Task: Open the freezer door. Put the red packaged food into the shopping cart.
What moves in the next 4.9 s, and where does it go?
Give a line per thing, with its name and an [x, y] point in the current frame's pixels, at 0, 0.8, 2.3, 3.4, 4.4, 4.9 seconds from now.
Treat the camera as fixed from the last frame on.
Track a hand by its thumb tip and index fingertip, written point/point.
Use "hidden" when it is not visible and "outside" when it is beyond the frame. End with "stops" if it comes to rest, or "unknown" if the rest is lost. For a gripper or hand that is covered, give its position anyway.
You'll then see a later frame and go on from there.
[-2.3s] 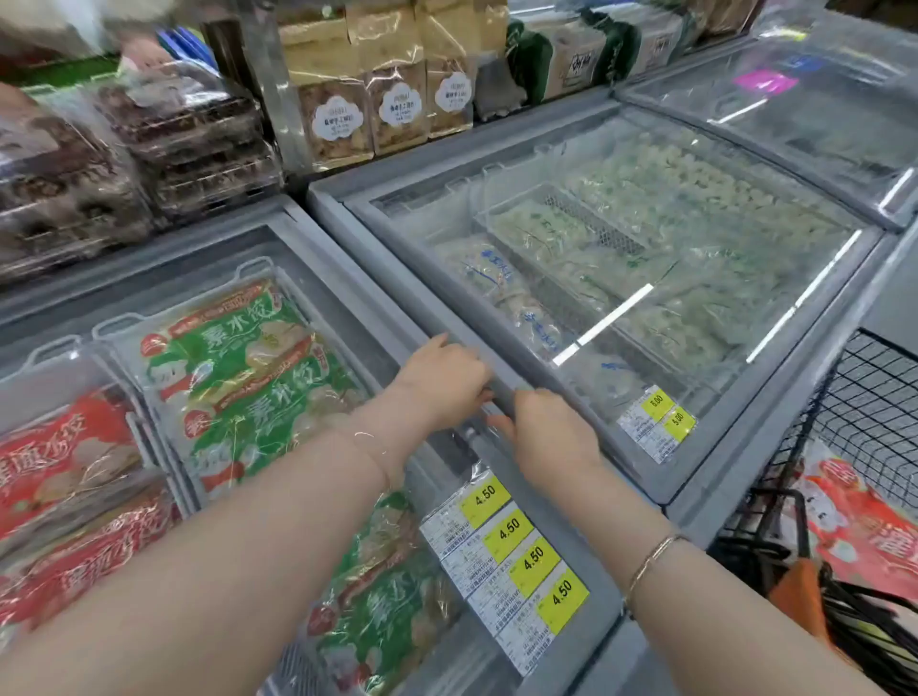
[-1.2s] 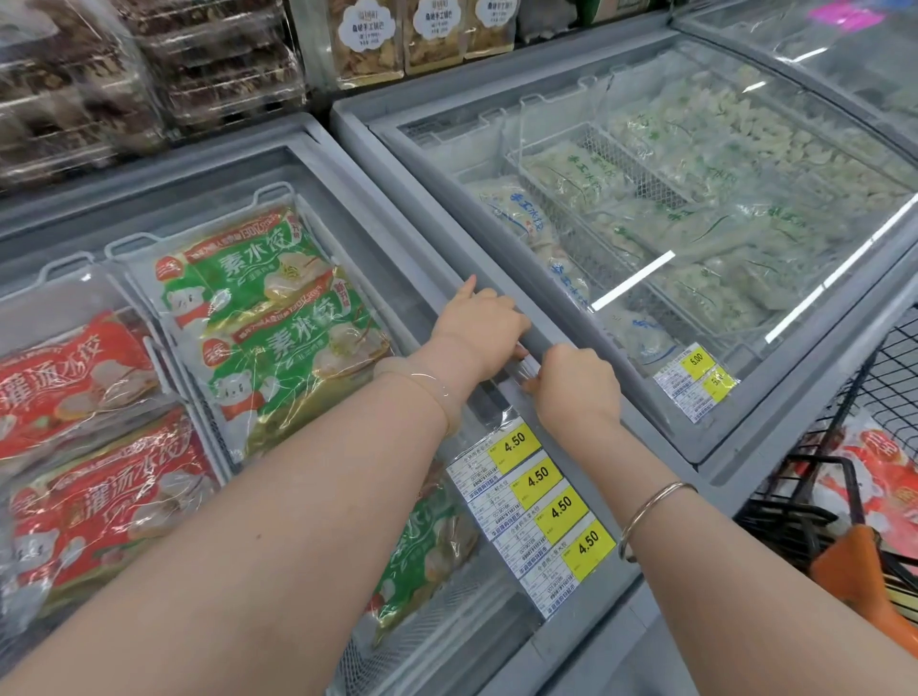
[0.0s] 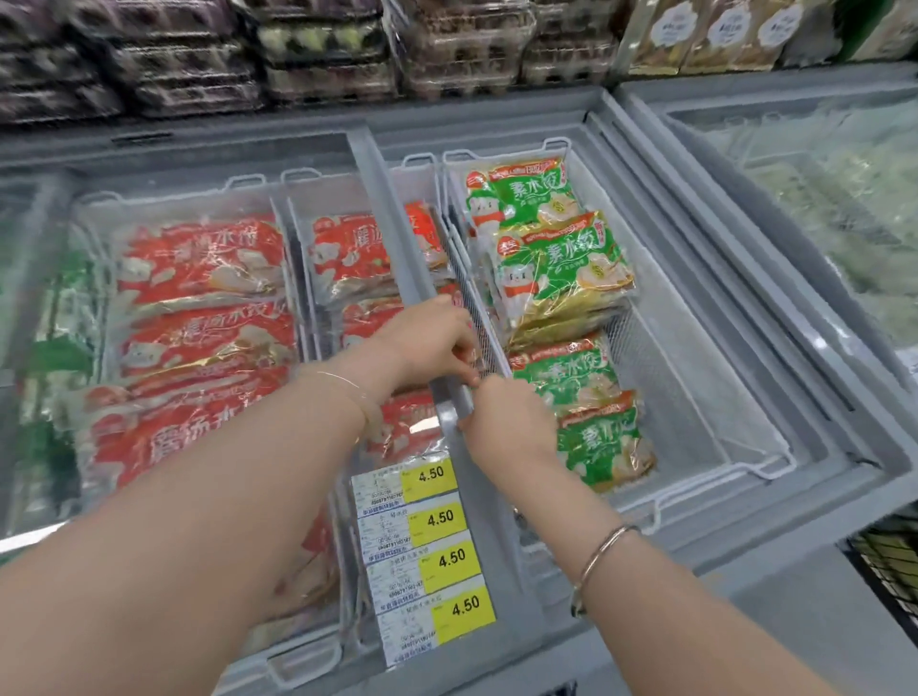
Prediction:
sliding glass freezer door: [251, 395] [60, 451] hidden hidden hidden [76, 437]
left hand: [483, 375]/[448, 365] [255, 424]/[220, 429] outside outside outside [736, 222]/[704, 227]
right hand: [476, 408]/[479, 398] [238, 492]/[247, 468] outside outside outside outside

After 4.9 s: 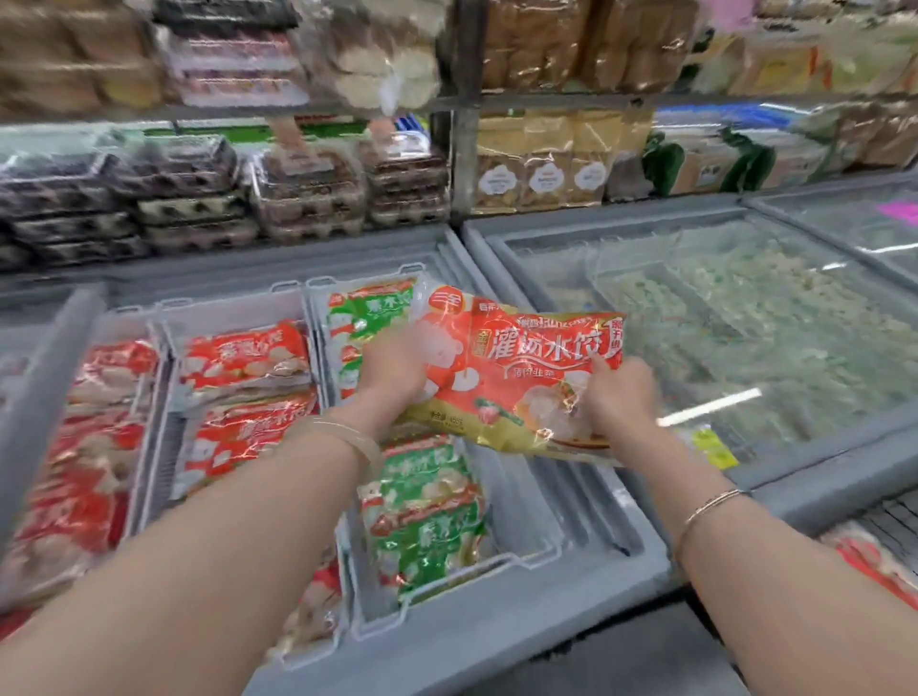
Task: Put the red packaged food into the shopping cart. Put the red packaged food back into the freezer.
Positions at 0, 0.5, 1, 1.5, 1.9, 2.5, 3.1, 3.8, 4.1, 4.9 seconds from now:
red and gold dumpling bag: [512, 376] [309, 441] [280, 554] [293, 546] [295, 543] [298, 528] stops
red and white dumpling bag: [875, 563] [875, 563] [875, 563] [875, 563] [875, 563] [875, 563] [875, 563] [907, 656] outside outside
left hand: [397, 336]/[399, 339] [144, 431]/[160, 446] [131, 559]/[140, 561] [170, 543]/[171, 547] [175, 521]/[179, 513] [435, 279]/[438, 280] outside unknown
right hand: [592, 350]/[598, 371] [341, 407]/[346, 431] [295, 501]/[300, 519] [307, 508]/[330, 487] [306, 479]/[306, 474] [484, 270]/[485, 272] outside outside outside outside

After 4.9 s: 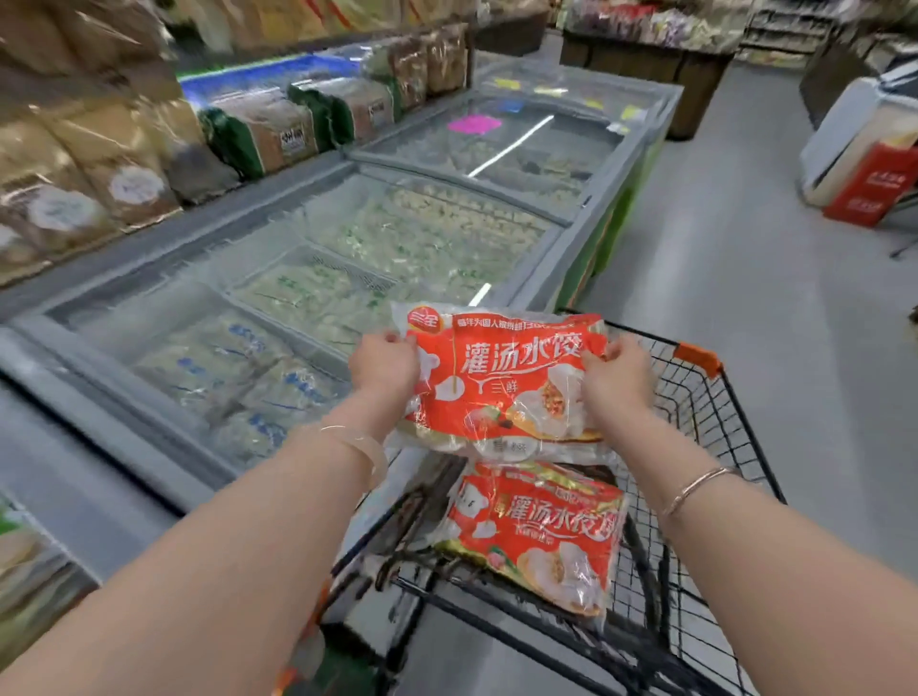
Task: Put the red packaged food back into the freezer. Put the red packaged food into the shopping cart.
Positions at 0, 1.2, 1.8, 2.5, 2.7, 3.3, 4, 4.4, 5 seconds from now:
red and white dumpling bag: [505, 380] outside outside outside outside stops
red and gold dumpling bag: [534, 534] [534, 534] [534, 534] [534, 534] [534, 534] [534, 534] [543, 525] [534, 520] [558, 528]
left hand: [408, 334]/[411, 353] outside outside outside outside [0, 579]/outside [497, 462]/[501, 458] [475, 487]/[469, 488] [489, 483]/[474, 471]
right hand: [592, 347]/[598, 355] outside outside outside outside [95, 567]/[154, 537] [630, 509]/[649, 525] [606, 537]/[615, 546] [630, 535]/[628, 548]

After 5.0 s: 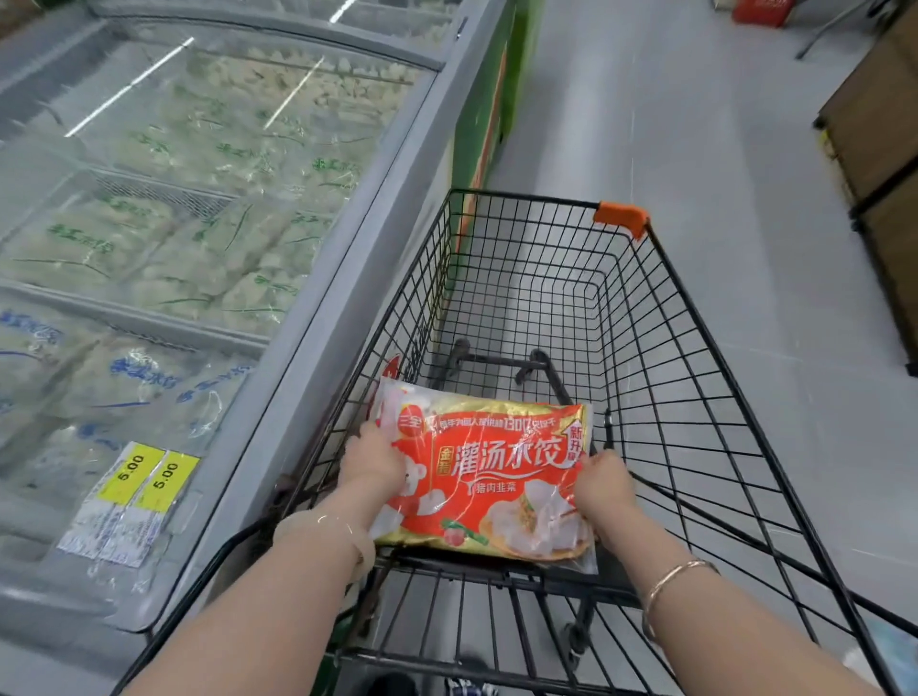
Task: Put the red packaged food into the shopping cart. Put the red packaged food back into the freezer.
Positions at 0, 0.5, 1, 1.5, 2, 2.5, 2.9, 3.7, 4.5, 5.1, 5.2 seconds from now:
red and gold dumpling bag: [488, 474] [495, 446] [114, 384] hidden outside outside outside outside stops
red and white dumpling bag: hidden [458, 552] [458, 552] [458, 552] [458, 552] [458, 552] [458, 552] [458, 552] [458, 552] [467, 497] [468, 484]
left hand: [391, 449]/[372, 435] [381, 415]/[376, 426] outside unknown
right hand: [571, 460]/[570, 478] [594, 398]/[583, 418] [277, 224]/[295, 287] unknown

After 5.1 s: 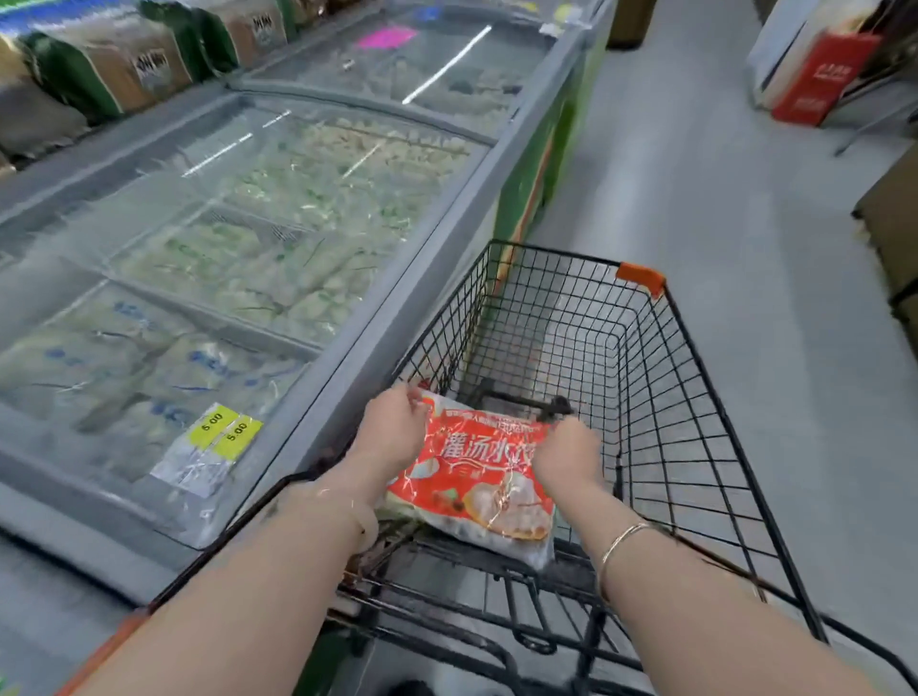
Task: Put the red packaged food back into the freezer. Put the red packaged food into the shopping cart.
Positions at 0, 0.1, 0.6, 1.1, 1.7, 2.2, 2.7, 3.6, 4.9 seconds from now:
red and white dumpling bag: [476, 474] [479, 474] [480, 477] [489, 484] [504, 391] [113, 381] hidden outside outside
left hand: [420, 397]/[417, 396] [419, 420]/[415, 420] [414, 444]/[405, 446] [433, 459]/[405, 449] [404, 359]/[394, 360] outside unknown
right hand: [555, 444]/[547, 444] [555, 475]/[558, 473] [562, 492]/[554, 499] [558, 484]/[560, 499] [587, 380]/[590, 389] [280, 287]/[315, 287] outside outside outside

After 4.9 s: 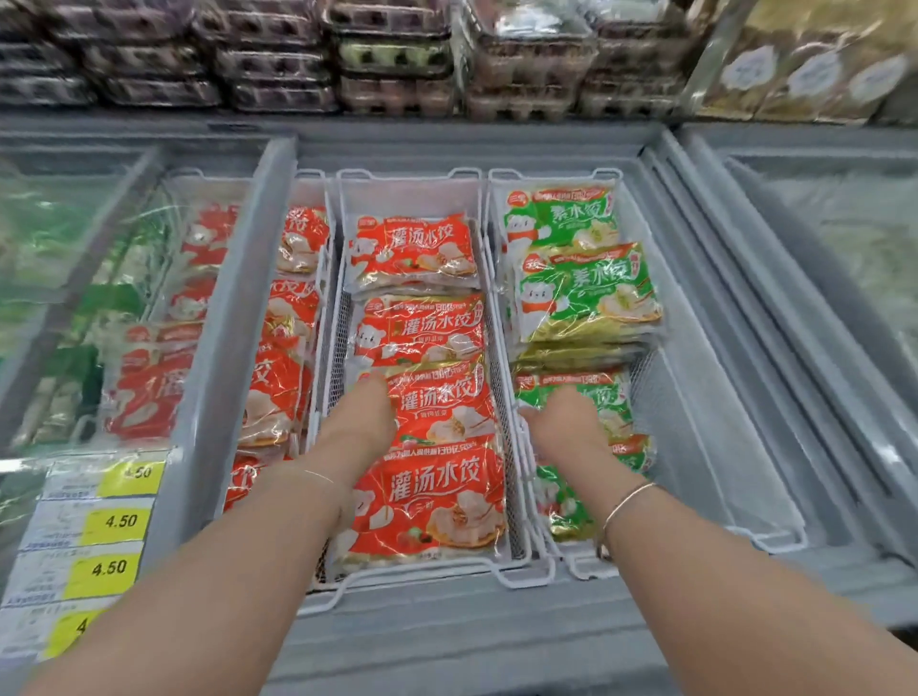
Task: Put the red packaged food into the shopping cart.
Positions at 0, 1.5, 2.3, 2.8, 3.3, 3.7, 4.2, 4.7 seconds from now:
red and gold dumpling bag: hidden outside outside outside outside outside [628, 281] [435, 373]
left hand: [382, 406]/[382, 385] outside outside outside outside outside [485, 221]/[478, 222] [338, 355]/[339, 361]
right hand: [522, 406]/[539, 424] outside outside outside outside outside [784, 244]/[755, 274] [517, 333]/[521, 350]

